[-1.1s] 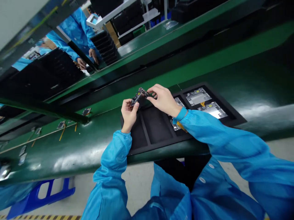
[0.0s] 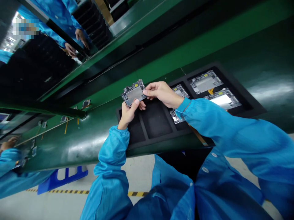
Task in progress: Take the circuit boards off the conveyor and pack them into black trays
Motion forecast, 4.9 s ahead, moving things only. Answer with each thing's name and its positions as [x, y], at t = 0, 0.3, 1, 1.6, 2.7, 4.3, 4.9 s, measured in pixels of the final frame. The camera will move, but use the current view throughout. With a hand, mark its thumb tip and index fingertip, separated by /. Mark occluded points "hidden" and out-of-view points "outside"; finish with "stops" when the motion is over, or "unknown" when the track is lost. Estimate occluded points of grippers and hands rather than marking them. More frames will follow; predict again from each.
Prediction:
circuit board with orange ribbon: [134, 94] [133, 95] [137, 94] [136, 95] [150, 107] stops
circuit board with orange ribbon: [86, 104] [86, 104] [86, 104] [86, 104] [86, 104] [101, 96] [126, 89]
left hand: [137, 100]/[139, 101] [137, 98]/[138, 101] [137, 99]/[139, 101] [139, 99]/[137, 100] [142, 117]/[143, 120] [107, 89]/[98, 92] [132, 87]/[124, 89]
right hand: [136, 93]/[144, 94] [136, 94]/[145, 94] [138, 94]/[148, 93] [137, 96]/[146, 94] [159, 112]/[155, 104] [157, 106]/[157, 105] [152, 95]/[149, 86]

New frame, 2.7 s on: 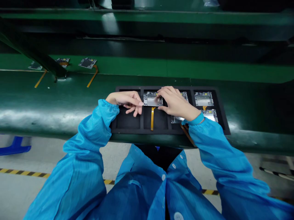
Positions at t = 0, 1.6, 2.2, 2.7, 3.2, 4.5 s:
circuit board with orange ribbon: [88, 63] [99, 62] [148, 69] [160, 81] [159, 81] [161, 92]
left hand: [145, 105]/[141, 109] [108, 59]/[94, 55] [149, 70]/[135, 68] [159, 86]/[147, 80] [160, 91]/[152, 97] [158, 102]/[155, 104]
right hand: [156, 108]/[155, 99] [156, 101]/[156, 100] [162, 88]/[162, 78] [164, 84]/[162, 87] [164, 84]/[162, 89] [159, 105]/[160, 96]

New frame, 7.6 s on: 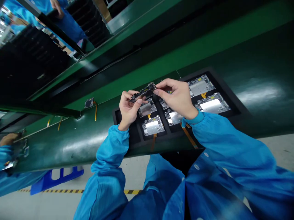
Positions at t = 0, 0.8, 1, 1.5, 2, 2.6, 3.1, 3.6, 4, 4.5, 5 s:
circuit board with orange ribbon: [143, 93] [144, 94] [144, 95] [118, 110] [122, 116] [125, 114] [126, 116] [127, 115] [127, 114] [126, 117] [126, 117]
circuit board with orange ribbon: [89, 103] [89, 103] [89, 103] [89, 103] [89, 103] [89, 103] [89, 103] [89, 103] [89, 103] [108, 95] [110, 92]
left hand: [142, 100]/[133, 100] [147, 100]/[146, 103] [147, 101]/[146, 105] [123, 114]/[124, 117] [126, 115]/[124, 121] [128, 115]/[126, 120] [128, 134]/[127, 137] [127, 123]/[128, 122] [128, 119]/[128, 120] [112, 95]/[105, 96] [114, 93]/[104, 89]
right hand: [150, 89]/[153, 89] [150, 93]/[159, 95] [149, 94]/[158, 96] [145, 97]/[150, 98] [145, 101]/[150, 104] [145, 103]/[150, 105] [144, 104]/[149, 107] [147, 107]/[150, 109] [149, 107]/[150, 110] stops

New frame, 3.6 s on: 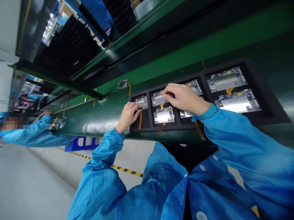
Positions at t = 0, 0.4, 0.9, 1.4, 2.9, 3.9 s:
circuit board with orange ribbon: [123, 84] [123, 84] [126, 82] [128, 79] [167, 70] [147, 99]
left hand: [140, 110]/[141, 110] [142, 107]/[141, 108] [130, 83]/[124, 84] [132, 81]/[124, 77] [158, 85]/[147, 86] [137, 101]/[137, 102]
right hand: [161, 96]/[164, 98] [163, 97]/[163, 100] [164, 98]/[164, 101] [165, 98]/[164, 101] [166, 81]/[168, 87] [161, 91]/[161, 89]

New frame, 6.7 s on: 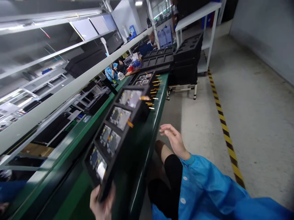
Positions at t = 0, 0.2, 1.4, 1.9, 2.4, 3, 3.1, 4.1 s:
black foam tray: hidden [110, 94] [133, 87] [134, 91] [135, 92] [140, 103] [137, 108] [139, 86]
circuit board with orange ribbon: hidden [115, 68] [142, 73] [141, 74] [140, 72] [143, 82] [141, 87] hidden
circuit board with orange ribbon: hidden [123, 66] [148, 72] [147, 73] [146, 71] [150, 81] [148, 87] hidden
circuit board with orange ribbon: hidden [109, 84] [135, 80] [136, 82] [138, 80] [139, 92] [136, 96] hidden
circuit board with orange ribbon: hidden [116, 82] [141, 79] [142, 82] [143, 79] [147, 92] [144, 97] hidden
circuit board with orange ribbon: hidden [102, 100] [126, 88] [129, 92] [133, 92] [135, 110] [130, 114] [138, 93]
circuit board with orange ribbon: hidden [111, 100] [136, 86] [137, 90] [140, 88] [143, 104] [139, 108] hidden
circuit board with orange ribbon: hidden [95, 119] [121, 95] [123, 100] [126, 101] [127, 111] [124, 109] [133, 101]
circuit board with orange ribbon: hidden [105, 119] [131, 94] [132, 98] [133, 94] [134, 98] [133, 97] hidden
right hand: [164, 130]/[162, 130] [169, 157]/[170, 161] [187, 155]/[186, 157] [188, 156]/[189, 159] [181, 156]/[185, 159] [176, 86]/[179, 87] [175, 75]/[177, 76] [166, 68]/[167, 70]

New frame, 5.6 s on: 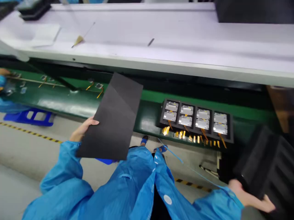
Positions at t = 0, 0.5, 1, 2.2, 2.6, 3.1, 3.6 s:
black foam tray: hidden hidden [189, 160] [120, 114] [137, 112] [133, 114] [117, 115]
black foam tray: hidden [109, 121] [108, 117] [81, 116] [81, 116] [98, 118] [97, 110]
black foam tray: hidden hidden [153, 160] [6, 101] [103, 108] [110, 112] [116, 112]

